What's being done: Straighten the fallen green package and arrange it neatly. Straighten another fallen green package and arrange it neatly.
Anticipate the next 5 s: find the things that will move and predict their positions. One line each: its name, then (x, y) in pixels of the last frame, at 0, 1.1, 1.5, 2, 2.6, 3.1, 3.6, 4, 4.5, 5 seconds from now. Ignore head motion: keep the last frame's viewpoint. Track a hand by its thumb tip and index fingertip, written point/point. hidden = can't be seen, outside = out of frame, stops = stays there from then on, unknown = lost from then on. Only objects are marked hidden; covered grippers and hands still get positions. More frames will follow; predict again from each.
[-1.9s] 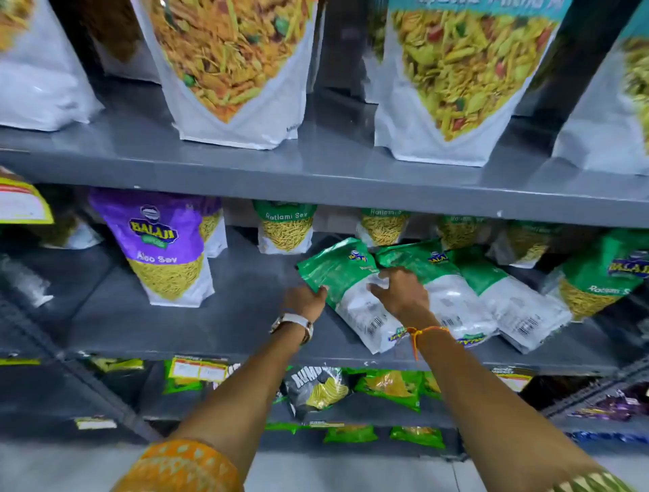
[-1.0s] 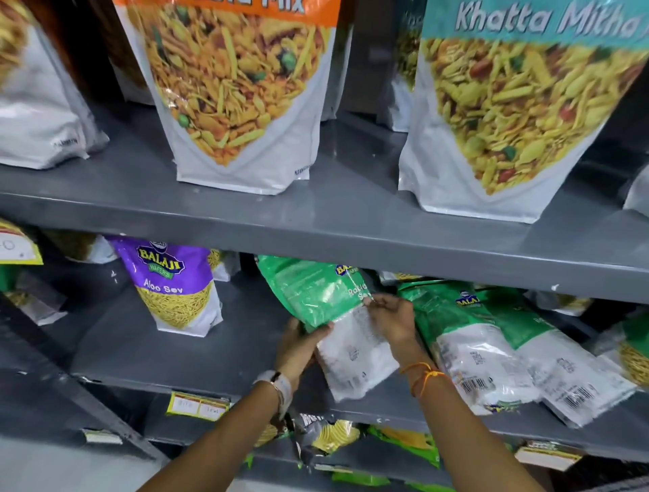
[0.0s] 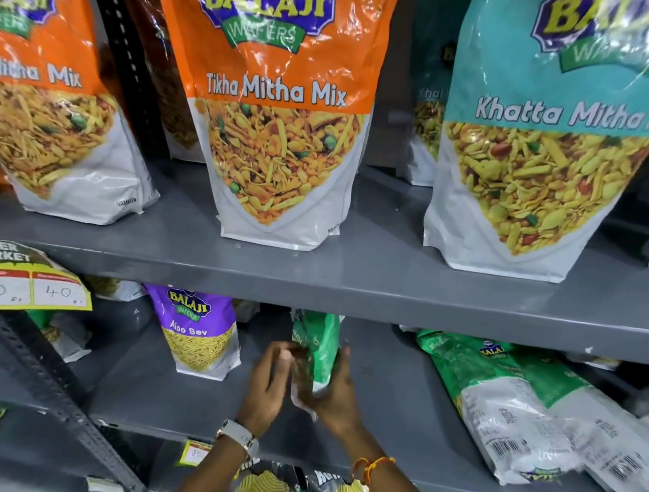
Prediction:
green Ratlami Sev packet: (316, 353) (310, 340) (300, 322) (299, 341) stops
green Ratlami Sev packet: (497, 406) (497, 406) (497, 406) (510, 407) (470, 360) (450, 359) (449, 363) (453, 371) stops
left hand: (288, 351)/(298, 349) (299, 359)/(283, 342) (330, 365)/(302, 347) (527, 410)/(479, 417) (438, 391)/(427, 374) (399, 378)/(407, 361) (405, 357)/(421, 373) (437, 359)/(418, 342) (453, 389)/(419, 368) (421, 388)/(410, 387)
right hand: (289, 391)/(332, 339) (331, 367)/(335, 344) (386, 372)/(386, 367) (528, 384)/(529, 402) (485, 389)/(487, 360) (468, 402)/(487, 371) (412, 411)/(448, 376) (443, 409)/(448, 369) (467, 403)/(467, 373) (512, 386)/(517, 370)

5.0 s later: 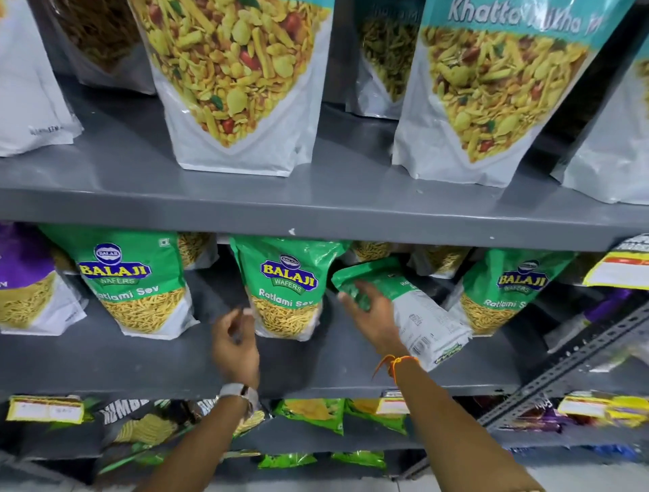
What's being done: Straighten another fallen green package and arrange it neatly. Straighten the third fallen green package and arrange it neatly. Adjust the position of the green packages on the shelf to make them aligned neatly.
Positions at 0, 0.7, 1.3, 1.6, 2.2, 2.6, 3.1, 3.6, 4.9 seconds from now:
green Ratlami Sev packet: (411, 312) (397, 314) (394, 291) (396, 292) (405, 296) (398, 294) (392, 292) (396, 287) (396, 287)
left hand: (254, 310)/(250, 312) (402, 316)/(400, 326) (362, 301)/(368, 289) (358, 271)/(364, 272) (370, 291)/(382, 300) (395, 299)/(386, 287) (398, 307)/(370, 296) (468, 332)/(452, 309) (476, 332)/(450, 317)
right hand: (340, 297)/(352, 285) (431, 297)/(428, 293) (423, 308)/(435, 301) (415, 306)/(434, 289) (385, 324)/(422, 293) (397, 320)/(401, 295) (405, 312)/(411, 295) (498, 319)/(526, 315) (505, 343)/(491, 342)

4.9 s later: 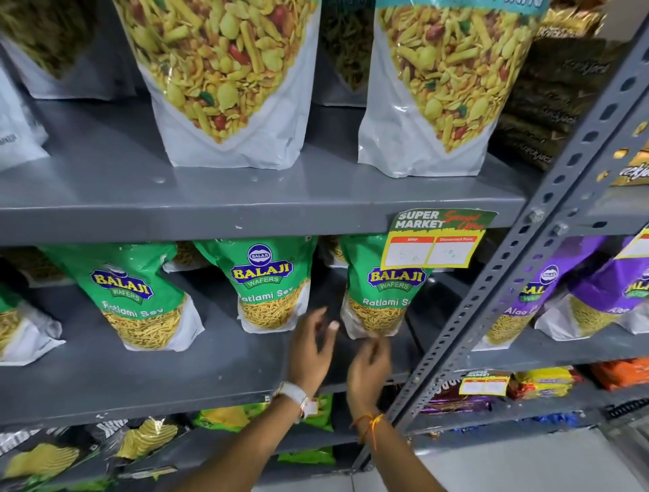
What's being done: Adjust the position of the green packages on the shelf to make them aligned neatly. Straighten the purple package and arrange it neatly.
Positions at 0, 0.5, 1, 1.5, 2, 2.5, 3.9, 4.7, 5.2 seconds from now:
green Ratlami Sev packet: (18, 327) (18, 327) (18, 327) (18, 327) (18, 327) (18, 327) outside outside outside
green Ratlami Sev packet: (264, 282) (270, 282) (275, 286) (276, 284) (298, 295) stops
left hand: (338, 324)/(325, 309) (259, 299)/(242, 285) (262, 315)/(253, 297) (265, 321)/(248, 304) (129, 327)/(88, 320) (128, 329)/(124, 305) outside outside outside
right hand: (371, 332)/(360, 332) (300, 279)/(296, 283) (309, 293)/(300, 295) (320, 309)/(314, 312) (164, 333)/(182, 308) (149, 320)/(173, 301) outside/(13, 313) outside outside

